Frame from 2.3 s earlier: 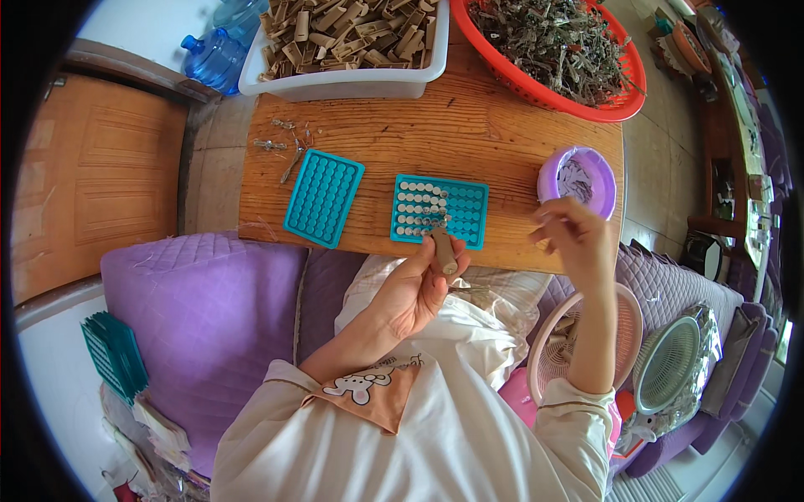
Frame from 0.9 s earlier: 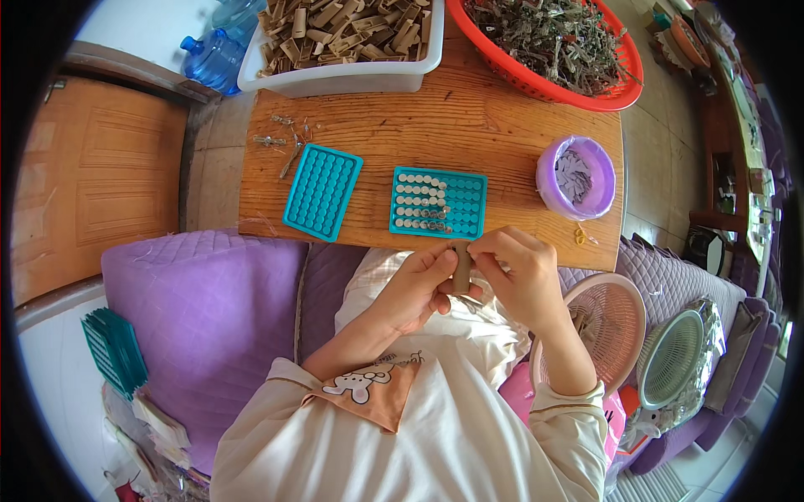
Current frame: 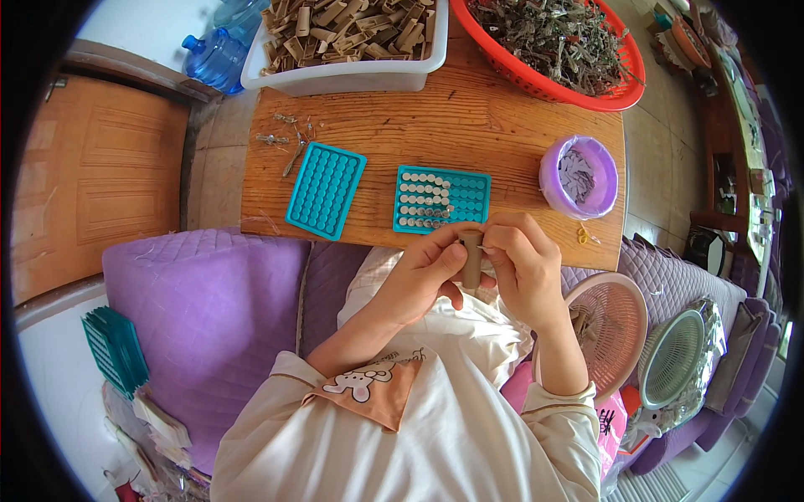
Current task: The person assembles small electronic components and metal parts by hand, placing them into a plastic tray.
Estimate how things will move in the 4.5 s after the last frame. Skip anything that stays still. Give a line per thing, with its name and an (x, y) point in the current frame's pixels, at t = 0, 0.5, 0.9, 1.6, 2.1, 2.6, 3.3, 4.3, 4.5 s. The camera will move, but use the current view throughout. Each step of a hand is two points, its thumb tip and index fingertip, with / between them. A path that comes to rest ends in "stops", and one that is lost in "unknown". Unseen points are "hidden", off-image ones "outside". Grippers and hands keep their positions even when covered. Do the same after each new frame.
brown cylindrical casing with wire: (471, 261) (478, 286) (544, 280) hidden hidden hidden hidden hidden hidden
small circuit board with wire bundle: hidden hidden hidden hidden hidden hidden hidden (628, 15) (594, 59)
left hand: (459, 242)/(483, 231) (464, 312)/(471, 316) (418, 251)/(416, 233) (360, 48)/(349, 40) (366, 83)/(371, 76) (379, 216)/(394, 211) (377, 218)/(391, 220) (404, 221)/(417, 223) (445, 211)/(452, 195)
right hand: (489, 243)/(493, 239) (517, 271)/(463, 268) (579, 274)/(554, 255) (627, 253)/(625, 245) (570, 41)/(567, 22) (585, 1)/(589, 2) outside (633, 10)/(616, 2) (606, 50)/(584, 47)

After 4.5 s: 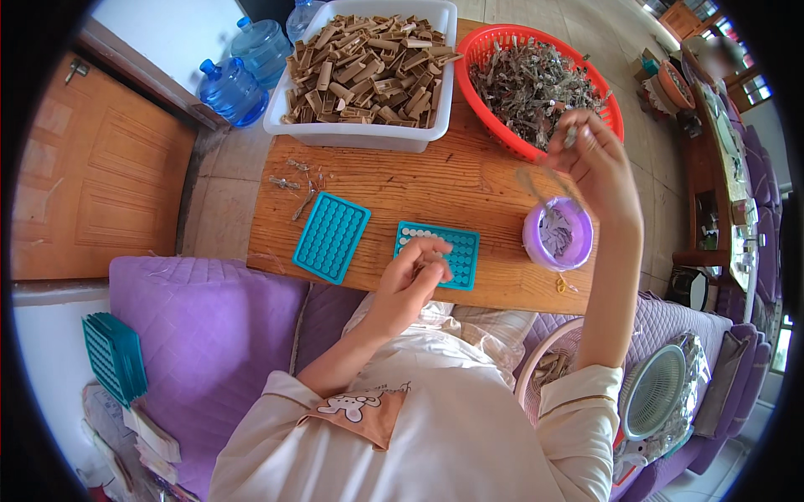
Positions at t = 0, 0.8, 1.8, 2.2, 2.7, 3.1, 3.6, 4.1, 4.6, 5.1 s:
brown plastic half shell: hidden (454, 252) (443, 263) (444, 227) (486, 243) (472, 318) (457, 305) (443, 308) (450, 291) (451, 296)
small circuit board with wire bundle: (572, 134) (494, 245) (495, 265) (570, 266) (567, 267) (516, 312) (497, 304) (489, 300) (461, 294) (456, 302)
small circuit board with wire bundle: (543, 188) (484, 232) (474, 257) (478, 240) (483, 231) (486, 224) stops
left hand: (440, 264)/(445, 251) (487, 254)/(479, 225) (478, 266)/(479, 243) (482, 230)/(474, 213) (517, 240)/(511, 220) (507, 325)/(502, 306) (490, 312)/(492, 285) (468, 306)/(481, 292) (457, 308)/(457, 265) (457, 317)/(459, 278)
right hand: (582, 126)/(564, 124) (507, 241)/(500, 238) (502, 264)/(502, 258) (590, 256)/(577, 244) (573, 277)/(569, 260) (516, 309)/(535, 300) (505, 307)/(521, 293) (496, 302)/(502, 291) (469, 301)/(478, 298) (467, 312)/(472, 305)

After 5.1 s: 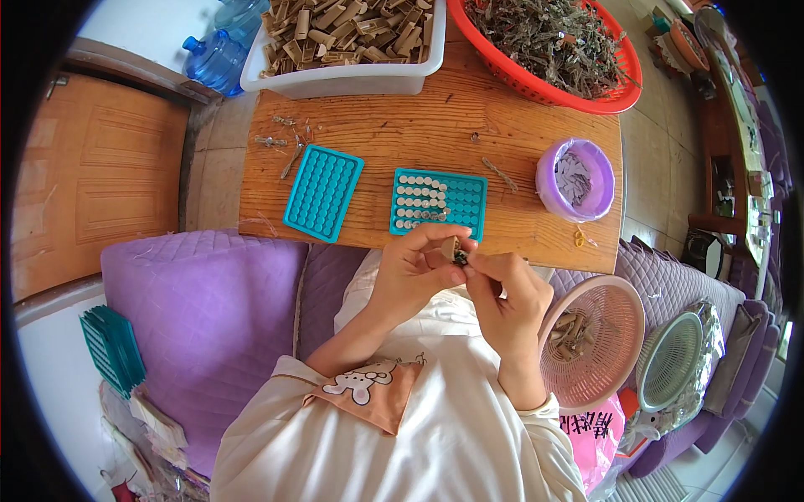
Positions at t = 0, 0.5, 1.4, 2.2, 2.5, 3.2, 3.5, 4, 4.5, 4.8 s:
brown plastic half shell: (455, 251) (442, 235) (424, 233) (398, 237) (421, 249) (411, 251) (430, 260) (400, 265) (420, 264) (431, 271)
small circuit board with wire bundle: (461, 257) (443, 238) (426, 234) (399, 238) (419, 240) (410, 248) (430, 253) (401, 263) (420, 262) (432, 261)
silver button cell: hidden hidden hidden (443, 196) (419, 235) hidden hidden hidden hidden hidden
silver button cell: hidden hidden hidden hidden hidden (447, 227) (434, 252) hidden hidden hidden
silver button cell: hidden hidden hidden hidden hidden hidden (441, 203) (441, 203) (444, 244) (436, 262)
left hand: (463, 275)/(464, 229) (436, 231)/(438, 198) (423, 240)/(423, 213) (390, 231)/(396, 211) (417, 243)/(421, 219) (408, 243)/(418, 228) (428, 254)/(438, 236) (401, 256)/(411, 245) (422, 257)/(431, 241) (435, 268)/(444, 248)
right hand: (475, 269)/(481, 261) (459, 259)/(467, 224) (429, 243)/(433, 215) (457, 210)/(453, 189) (430, 235)/(433, 224) (455, 236)/(455, 220) (447, 250)/(450, 240) (449, 226)/(452, 209) (449, 244)/(455, 232) (443, 262)/(451, 257)

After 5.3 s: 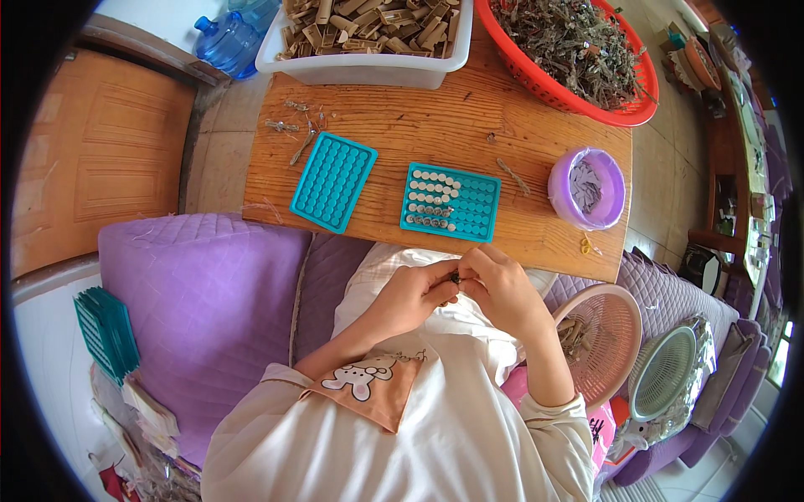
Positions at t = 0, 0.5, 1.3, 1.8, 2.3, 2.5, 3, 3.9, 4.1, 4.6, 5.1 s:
brown plastic half shell: (451, 284) (445, 282) (424, 263) (410, 230) (434, 211) (440, 216) (463, 228) (460, 244) (448, 238) (457, 246) (463, 247)
small circuit board with wire bundle: (454, 277) (446, 277) (424, 246) (410, 227) (435, 211) (443, 220) hidden hidden hidden hidden hidden
brown plastic half shell cover: hidden hidden hidden (436, 27) (493, 208) (479, 219) (475, 230) (469, 244) (455, 240) (466, 246) (472, 248)
left hand: (453, 287)/(462, 271) (448, 286)/(459, 274) (432, 268)/(443, 257) (403, 221)/(415, 206) (427, 211)/(432, 180) (440, 225)/(444, 191) (469, 245)/(465, 208) (460, 253)/(480, 239) (441, 238)/(468, 222) (456, 258)/(468, 227) (466, 256)/(474, 230)
right hand: (469, 282)/(470, 270) (458, 276)/(444, 245) (422, 2)/outside (438, 29)/(447, 17) (489, 224)/(495, 185) (471, 240)/(479, 205) (469, 246)/(480, 227) (442, 260)/(445, 254) (458, 263)/(459, 250) (577, 175)/(581, 167) (601, 177)/(601, 176)

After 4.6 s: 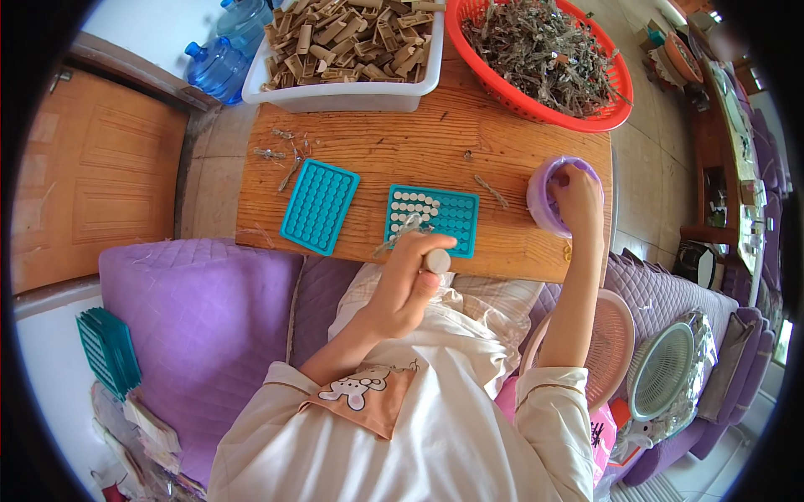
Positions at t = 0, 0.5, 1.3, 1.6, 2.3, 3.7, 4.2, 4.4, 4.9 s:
brown plastic half shell: (433, 261) (440, 262) (446, 267) (442, 265) (443, 276) hidden hidden hidden hidden
small circuit board with wire bundle: (487, 188) (487, 188) (487, 188) (487, 188) (487, 188) (487, 188) (481, 159) (503, 187) (498, 253)
brown plastic half shell cover: (442, 261) (449, 262) (453, 268) (447, 266) (449, 277) hidden hidden hidden hidden
brown plastic half shell: hidden hidden hidden hidden hidden hidden (445, 181) (452, 213) (439, 238)
small white insulating tab: hidden (575, 185) (459, 249) (466, 251) hidden hidden hidden hidden hidden
left hand: (432, 272)/(444, 242) (444, 270)/(450, 245) (427, 243)/(459, 251) (429, 243)/(457, 252) (440, 258)/(459, 258) (378, 37)/(382, 30) (463, 202)/(453, 179) (460, 235)/(465, 220) (455, 252)/(460, 242)
right hand: (555, 183)/(558, 175) (578, 183)/(578, 182) (471, 244)/(472, 245) (460, 250)/(462, 249) (460, 261)/(462, 263) (501, 203)/(506, 190) (479, 162)/(488, 155) (498, 179)/(509, 169) (497, 255)/(508, 257)

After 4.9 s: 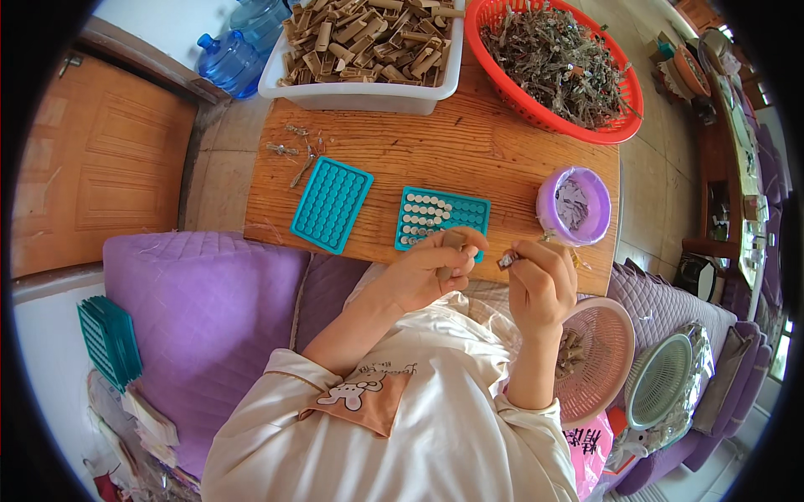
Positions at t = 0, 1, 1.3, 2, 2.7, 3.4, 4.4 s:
small circuit board with wire bundle: (510, 259) (478, 287) (474, 292) (485, 279) (463, 279) (450, 264) (436, 248)
brown plastic half shell: (452, 241) (437, 287) (432, 290) (435, 267) (456, 274) (448, 262) (433, 245)
left hand: (467, 256)/(473, 247) (470, 290)/(469, 272) (470, 297)/(468, 276) (442, 277)/(462, 244) (453, 288)/(466, 252) (445, 267)/(451, 230) (435, 255)/(434, 224)
right hand: (510, 260)/(521, 262) (483, 288)/(490, 268) (480, 298)/(484, 274) (488, 286)/(498, 267) (464, 293)/(478, 282) (468, 282)/(479, 250) (450, 250)/(449, 221)

